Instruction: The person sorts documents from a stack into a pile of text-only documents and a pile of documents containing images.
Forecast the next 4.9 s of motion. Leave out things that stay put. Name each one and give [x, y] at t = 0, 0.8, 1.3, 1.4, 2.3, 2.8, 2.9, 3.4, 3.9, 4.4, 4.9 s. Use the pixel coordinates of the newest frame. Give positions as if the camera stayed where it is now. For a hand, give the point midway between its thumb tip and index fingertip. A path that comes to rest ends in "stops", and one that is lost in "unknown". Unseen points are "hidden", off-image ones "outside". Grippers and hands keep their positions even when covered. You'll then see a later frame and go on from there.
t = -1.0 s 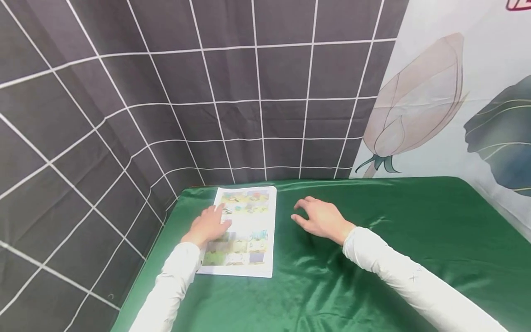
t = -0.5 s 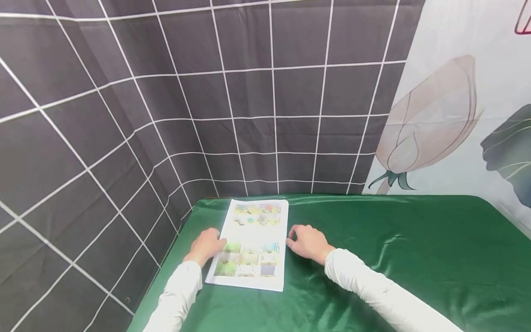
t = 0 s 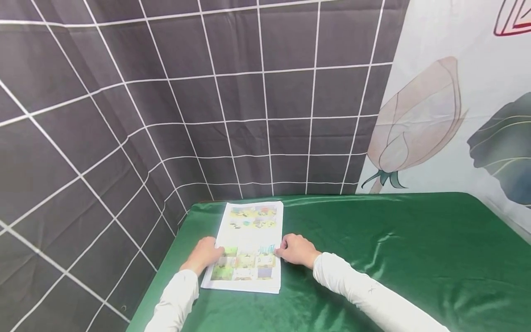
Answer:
sheet with colorful picture grids: [248, 242] [250, 240] [248, 239] [248, 239] [257, 234] [271, 232] [275, 231] [302, 225] [333, 217] [370, 219] [397, 223]
left hand: [220, 250] [219, 241] [218, 246] [218, 246] [225, 238] [239, 238] [242, 238] [265, 233] [298, 222] [331, 224] [356, 227]
right hand: [283, 255] [281, 252] [278, 252] [279, 254] [292, 245] [306, 236] [310, 235] [339, 232] [369, 223] [411, 220] [441, 225]

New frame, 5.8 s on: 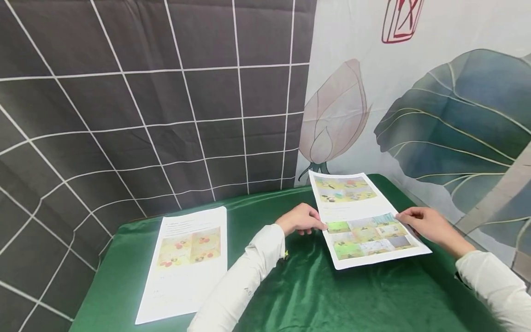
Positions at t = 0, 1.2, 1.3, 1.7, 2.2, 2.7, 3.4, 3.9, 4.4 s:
sheet with colorful picture grids: [359, 215] [363, 230] [363, 230] [365, 230] [363, 229] stops
left hand: [326, 230] [335, 247] stops
right hand: [401, 219] [405, 229] stops

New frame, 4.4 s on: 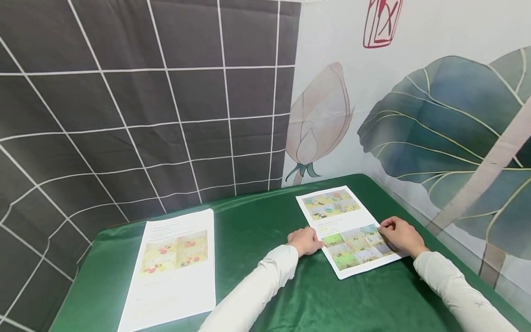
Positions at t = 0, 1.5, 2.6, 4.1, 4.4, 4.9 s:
left hand: [323, 246] [295, 232] [235, 233] [173, 253] [162, 261] [145, 264]
right hand: [385, 229] [341, 214] [305, 206] [244, 224] [235, 232] [220, 248]

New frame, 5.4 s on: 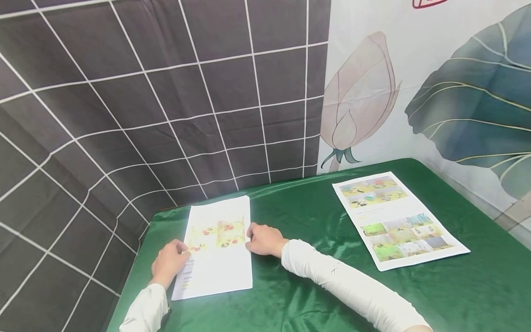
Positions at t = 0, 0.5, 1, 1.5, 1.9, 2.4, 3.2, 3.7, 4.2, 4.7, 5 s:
sheet with yellow illustration and text: [217, 243] [217, 243] [217, 242] [217, 242] [217, 242] [218, 243] [248, 224] [269, 220] [293, 217] [309, 214] [319, 212]
left hand: [186, 254] [185, 254] [186, 255] [187, 258] [187, 263] [185, 260] [213, 242] [234, 236] [257, 232] [273, 229] [284, 228]
right hand: [250, 242] [252, 245] [254, 249] [254, 250] [255, 250] [256, 248] [286, 224] [310, 221] [334, 223] [353, 221] [365, 217]

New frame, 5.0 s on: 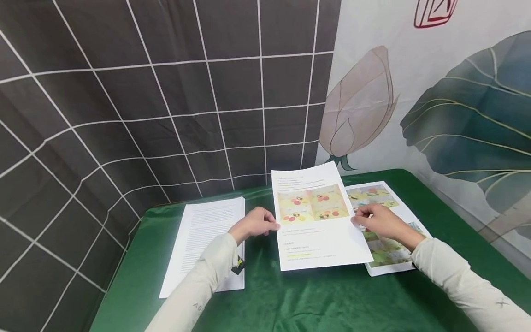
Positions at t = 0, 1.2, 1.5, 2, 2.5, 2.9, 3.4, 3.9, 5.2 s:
sheet with yellow illustration and text: [314, 215] [344, 223] [353, 222] [365, 219] [379, 221] stops
left hand: [280, 229] [310, 235] [321, 236] [335, 235] [348, 238] [351, 242] [351, 238] [352, 238] [346, 235]
right hand: [360, 222] [387, 225] [398, 225] [411, 222] [426, 225] [426, 224] [426, 224] [429, 229] [431, 225]

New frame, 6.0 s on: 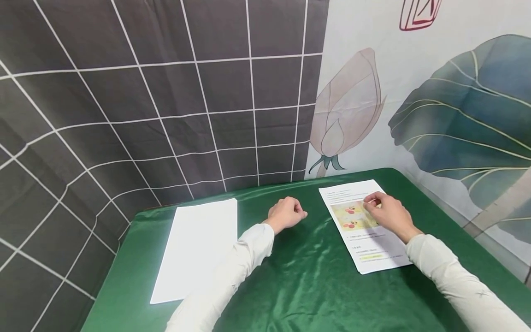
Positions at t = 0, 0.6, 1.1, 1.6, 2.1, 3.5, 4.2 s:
left hand: [307, 216] [287, 220] [260, 221] [227, 228] [213, 236] [167, 255] [168, 255]
right hand: [370, 204] [331, 207] [301, 210] [281, 216] [260, 222] [240, 247] [240, 251]

